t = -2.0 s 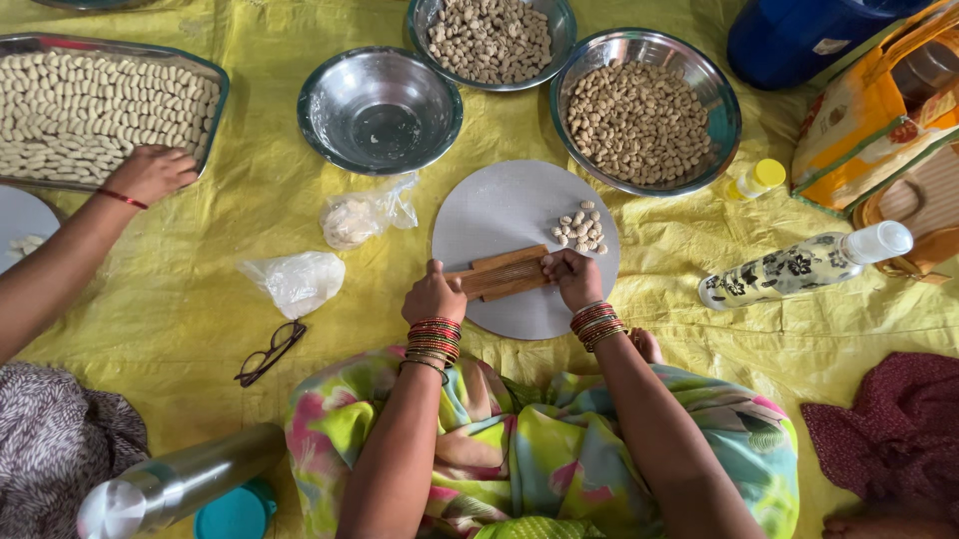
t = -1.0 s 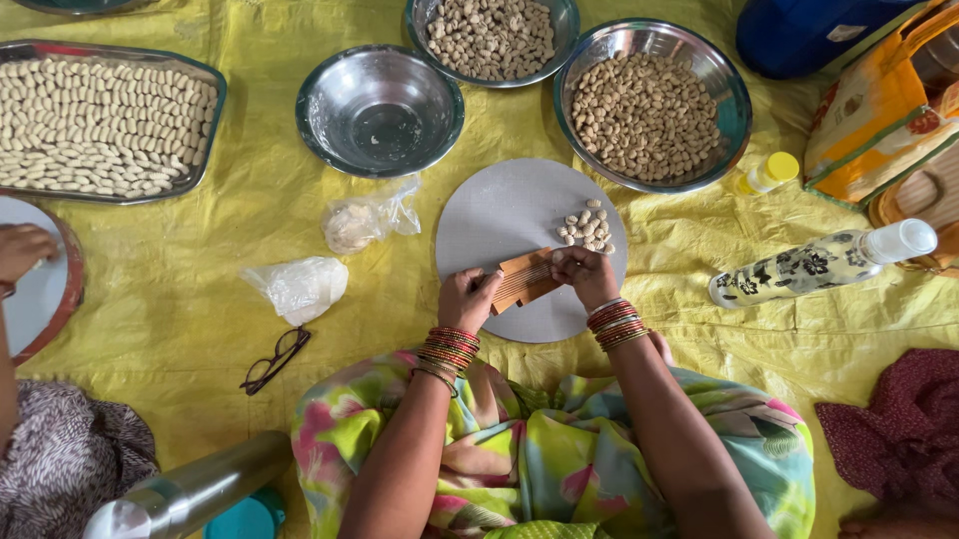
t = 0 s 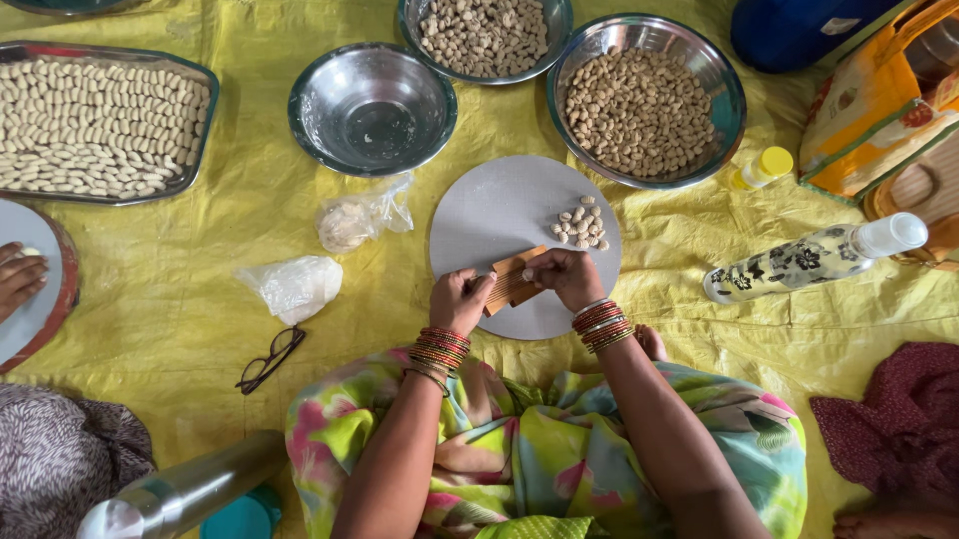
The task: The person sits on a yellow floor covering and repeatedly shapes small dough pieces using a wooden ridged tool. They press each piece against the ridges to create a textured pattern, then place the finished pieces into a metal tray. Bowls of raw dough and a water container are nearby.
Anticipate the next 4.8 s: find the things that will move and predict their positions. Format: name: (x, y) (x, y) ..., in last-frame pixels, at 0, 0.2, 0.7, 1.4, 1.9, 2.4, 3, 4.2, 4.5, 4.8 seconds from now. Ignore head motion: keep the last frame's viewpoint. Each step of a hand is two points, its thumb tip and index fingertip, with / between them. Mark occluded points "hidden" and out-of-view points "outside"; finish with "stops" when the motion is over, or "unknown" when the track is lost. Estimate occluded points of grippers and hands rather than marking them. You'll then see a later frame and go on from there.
left hand: (493, 274)/(486, 292) (493, 274)/(484, 292) (492, 278)/(484, 294) (490, 277)/(484, 297) (477, 278)/(457, 288) (465, 277)/(442, 264) (492, 287)/(494, 260) (511, 273)/(514, 243) (506, 288)/(514, 245) (495, 282)/(497, 237)
right hand: (536, 274)/(531, 267) (537, 274)/(532, 266) (544, 272)/(539, 266) (549, 270)/(546, 266) (565, 254)/(559, 244) (540, 273)/(543, 261) (526, 273)/(521, 247) (515, 274)/(508, 273) (531, 271)/(522, 264) (580, 269)/(575, 264)

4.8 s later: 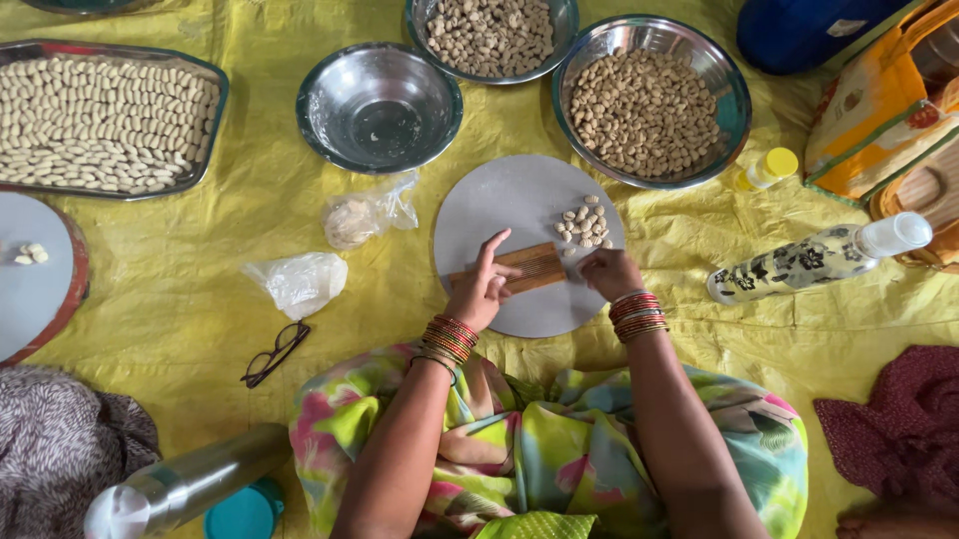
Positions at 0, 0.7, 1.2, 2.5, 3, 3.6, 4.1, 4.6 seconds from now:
left hand: (502, 278)/(505, 234) (511, 268)/(513, 284) (506, 275)/(507, 283) stops
right hand: (587, 268)/(583, 264) (538, 264)/(531, 256) (524, 277)/(512, 268) (534, 257)/(530, 262) (556, 257)/(538, 246) (552, 264)/(538, 251) (546, 256)/(540, 250) (547, 257)/(543, 254)

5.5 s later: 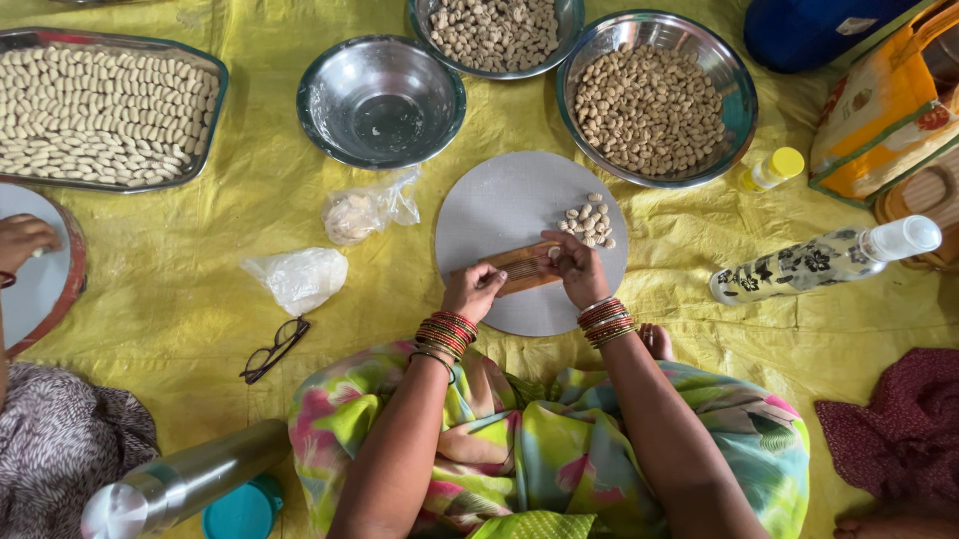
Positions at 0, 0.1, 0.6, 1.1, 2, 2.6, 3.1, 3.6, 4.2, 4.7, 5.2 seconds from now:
small dough piece: (554, 253) hidden hidden hidden hidden (530, 267) (537, 266) (548, 263) (561, 266) (566, 266) (567, 260)
left hand: (505, 273)/(502, 281) (505, 274)/(502, 282) (454, 263)/(440, 268) (466, 271)/(444, 271) (499, 262)/(482, 275) (502, 264)/(486, 269) (501, 266)/(486, 274) (500, 267)/(487, 276) (494, 261)/(480, 283) (495, 261)/(477, 287) (496, 261)/(484, 280)
right hand: (566, 267)/(545, 239) (567, 249)/(547, 239) (555, 252)/(551, 245) (556, 252)/(548, 251) (526, 270)/(524, 263) (538, 269)/(536, 262) (548, 267)/(545, 262) (561, 267)/(559, 263) (574, 260)/(565, 259) (576, 259)/(569, 256) (580, 262)/(566, 251)

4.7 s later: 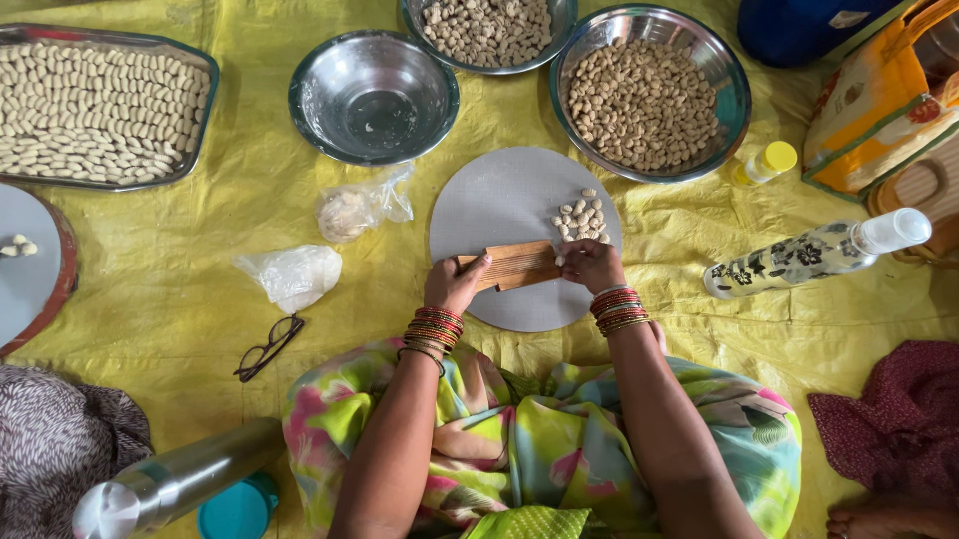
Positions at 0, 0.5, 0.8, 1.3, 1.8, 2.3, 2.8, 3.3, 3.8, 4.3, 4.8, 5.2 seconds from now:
small dough piece: (560, 260) (561, 255) (558, 253) (544, 257) (531, 262) (517, 267) (525, 264) (531, 263) (536, 264) (542, 262) (547, 263) (552, 259)
left hand: (489, 257)/(471, 283) (490, 256)/(478, 275) (490, 256)/(472, 284) (492, 258)/(473, 284) (495, 259)/(473, 272) (495, 261)/(472, 278) (497, 262)/(475, 276) (498, 263)/(480, 269) (496, 264)/(483, 267) (479, 250)/(463, 279) (477, 250)/(461, 277) (472, 254)/(458, 269)
right hand: (571, 254)/(563, 251) (575, 256)/(561, 245) (580, 242)/(566, 240) (573, 240)/(549, 247) (520, 269)/(516, 260) (522, 268)/(521, 259) (533, 266)/(530, 258) (540, 265)/(537, 258) (548, 265)/(545, 260) (550, 262)/(544, 258) (553, 256)/(548, 255) (558, 258)/(555, 251)

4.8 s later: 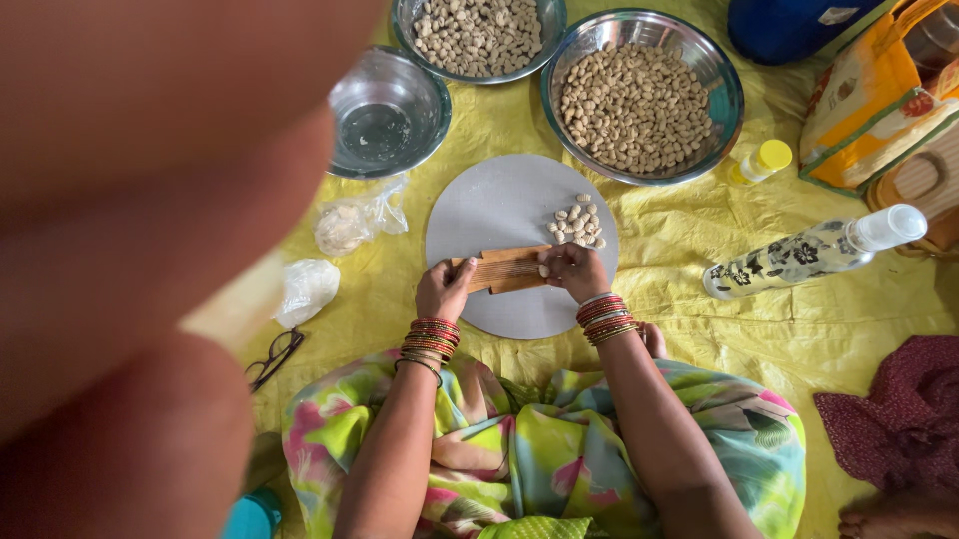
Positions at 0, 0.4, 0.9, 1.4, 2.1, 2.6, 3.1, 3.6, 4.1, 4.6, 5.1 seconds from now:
small dough piece: (544, 269) (549, 265) (567, 245) (569, 247) hidden hidden hidden hidden hidden hidden hidden
left hand: (474, 259)/(459, 286) (469, 263)/(455, 278) (467, 266)/(443, 262) (463, 269)/(442, 258) (515, 256)/(507, 223) (519, 248)/(524, 222) (521, 240)/(521, 228) (493, 261)/(490, 216) (508, 243)/(506, 228) (491, 231)/(507, 240) (508, 241)/(513, 241)
right hand: (550, 262)/(546, 262) (555, 264)/(552, 257) (589, 244)/(582, 240) (595, 242)/(587, 231) (517, 275)/(511, 252) (537, 256)/(522, 242) (554, 234)/(546, 230) (569, 235)/(564, 224) (566, 230)/(565, 223) (570, 225)/(562, 231) (559, 232)/(555, 228)

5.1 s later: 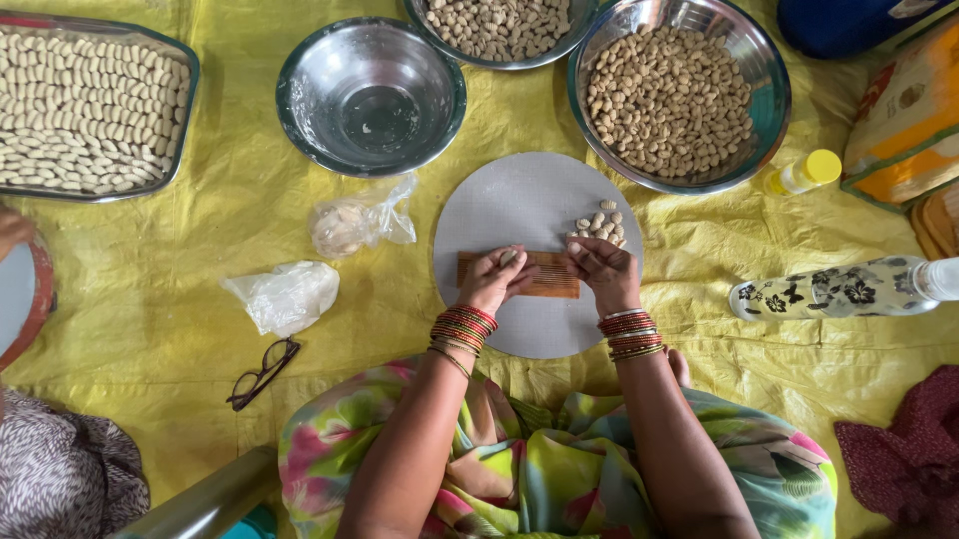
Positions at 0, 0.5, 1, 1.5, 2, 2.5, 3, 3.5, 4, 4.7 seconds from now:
small dough piece: (574, 247) (572, 246) hidden hidden hidden hidden (556, 261) (547, 266) (536, 271) (537, 272)
pale lump of dough: (508, 258) (498, 255) (487, 253) hidden hidden hidden hidden hidden hidden hidden
left hand: (520, 254)/(525, 251) (524, 250)/(523, 266) (480, 232)/(495, 241) (473, 236)/(464, 239) (480, 277)/(457, 242) (470, 228)/(469, 263) (496, 244)/(484, 272) (494, 246)/(483, 273) (491, 246)/(481, 274) (499, 246)/(475, 272)
right hand: (577, 247)/(572, 241) (576, 244)/(570, 245) (580, 246)/(572, 245) (570, 249)/(563, 246) (570, 250)/(557, 252) (571, 251)/(566, 246) (557, 262)/(553, 250) (552, 266)/(548, 259) (541, 273)/(538, 264) (542, 272)/(543, 265)

